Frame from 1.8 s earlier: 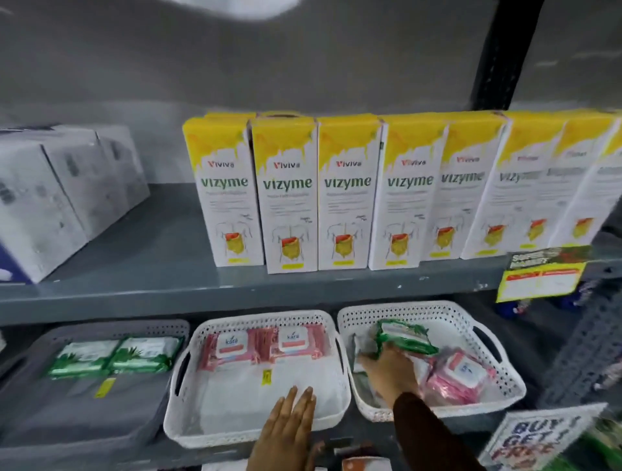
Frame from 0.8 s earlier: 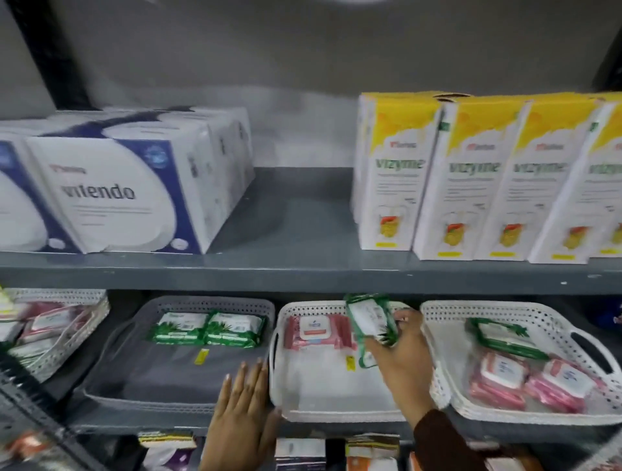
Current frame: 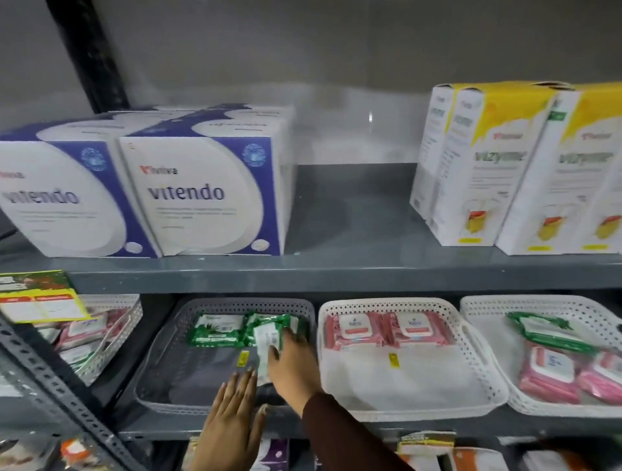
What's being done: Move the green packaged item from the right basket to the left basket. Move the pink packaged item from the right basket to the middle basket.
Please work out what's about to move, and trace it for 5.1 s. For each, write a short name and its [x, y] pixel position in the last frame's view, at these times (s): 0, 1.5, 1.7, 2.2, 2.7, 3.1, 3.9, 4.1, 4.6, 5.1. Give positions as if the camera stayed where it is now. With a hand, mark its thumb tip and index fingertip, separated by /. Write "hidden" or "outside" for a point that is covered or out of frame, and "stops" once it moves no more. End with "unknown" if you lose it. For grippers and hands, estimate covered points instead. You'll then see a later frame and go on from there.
green wipes pack: [551, 332] [551, 332] [551, 332] [551, 332] [551, 332] [551, 332] [551, 332] [543, 328] [515, 360] [516, 330]
pink Kara wipes pack: [550, 374] [428, 343] [429, 347] [439, 350] stops
pink Kara wipes pack: [604, 377] [604, 377] [604, 377] [580, 383] [522, 363] [449, 338] [374, 358] stops
left hand: [264, 405]/[254, 382] [433, 403]/[402, 368] [439, 403]/[409, 367] [501, 405]/[468, 375] [465, 407]/[433, 373] [392, 403]/[366, 370] [444, 408]/[418, 375] [484, 404]/[453, 372] [524, 406]/[507, 377] [417, 398]/[397, 366]
right hand: [273, 347]/[279, 334] [435, 353]/[441, 328] [437, 345]/[439, 328] [582, 373]/[605, 366] [535, 376]/[533, 346] [450, 342]/[461, 317] [507, 334]/[505, 326] [534, 340]/[541, 323] [533, 376]/[525, 350] [518, 354]/[532, 328]

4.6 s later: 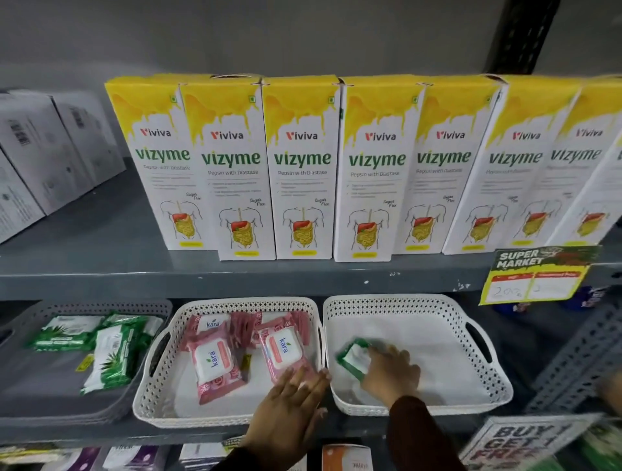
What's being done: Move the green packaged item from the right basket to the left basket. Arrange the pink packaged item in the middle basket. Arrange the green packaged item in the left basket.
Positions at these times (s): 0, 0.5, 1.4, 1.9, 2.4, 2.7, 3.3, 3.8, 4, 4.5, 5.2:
green wipes pack: [112, 357] [112, 357] [112, 357] [112, 357] [112, 357] [112, 357] [112, 357] [102, 368] [89, 385] [77, 386] [84, 364]
green wipes pack: [360, 359] [345, 331] [51, 357] [56, 364] [56, 364] [56, 364] [56, 351] [73, 360] [68, 369] [55, 376] [59, 367]
pink Kara wipes pack: [284, 351] [284, 351] [284, 351] [271, 341] [261, 370] [260, 367] [252, 363] stops
pink Kara wipes pack: [215, 364] [215, 364] [215, 364] [207, 363] [219, 367] [211, 371] [197, 368] stops
left hand: [323, 409]/[325, 379] [218, 404]/[217, 370] outside [175, 354]/[160, 333] [212, 384]/[217, 350] [189, 375]/[219, 345] [36, 369]/[44, 357] [70, 356]/[33, 357] [36, 391]/[42, 367] outside/[43, 350] [43, 347]/[48, 319]
right hand: [366, 376]/[370, 350] [333, 356]/[353, 329] [25, 379]/[52, 362] [237, 358]/[253, 344] [268, 382]/[260, 350] [275, 372]/[261, 350] [156, 357]/[141, 345] [89, 381]/[94, 341] [66, 395]/[98, 356] [59, 384]/[85, 364] [78, 344]/[106, 317]

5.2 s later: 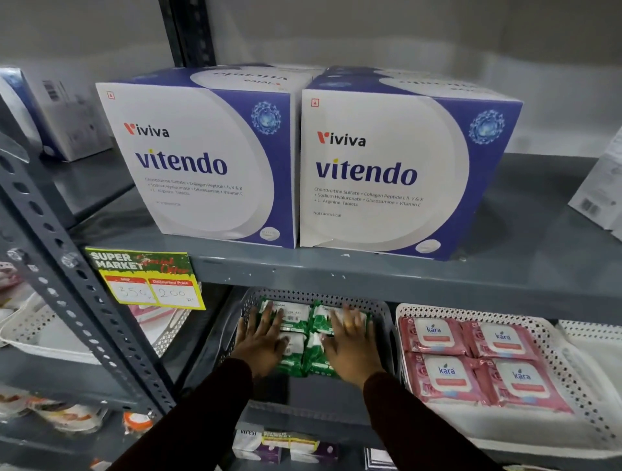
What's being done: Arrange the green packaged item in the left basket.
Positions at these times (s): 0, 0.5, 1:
green wipes pack: [320, 355] [351, 361] [351, 361]
green wipes pack: [287, 353] [272, 349] [272, 349]
left hand: [288, 333]/[281, 305] [344, 338]/[330, 303] [475, 381]/[459, 345]
right hand: [321, 336]/[331, 309] [357, 328]/[360, 300] [511, 380]/[505, 348]

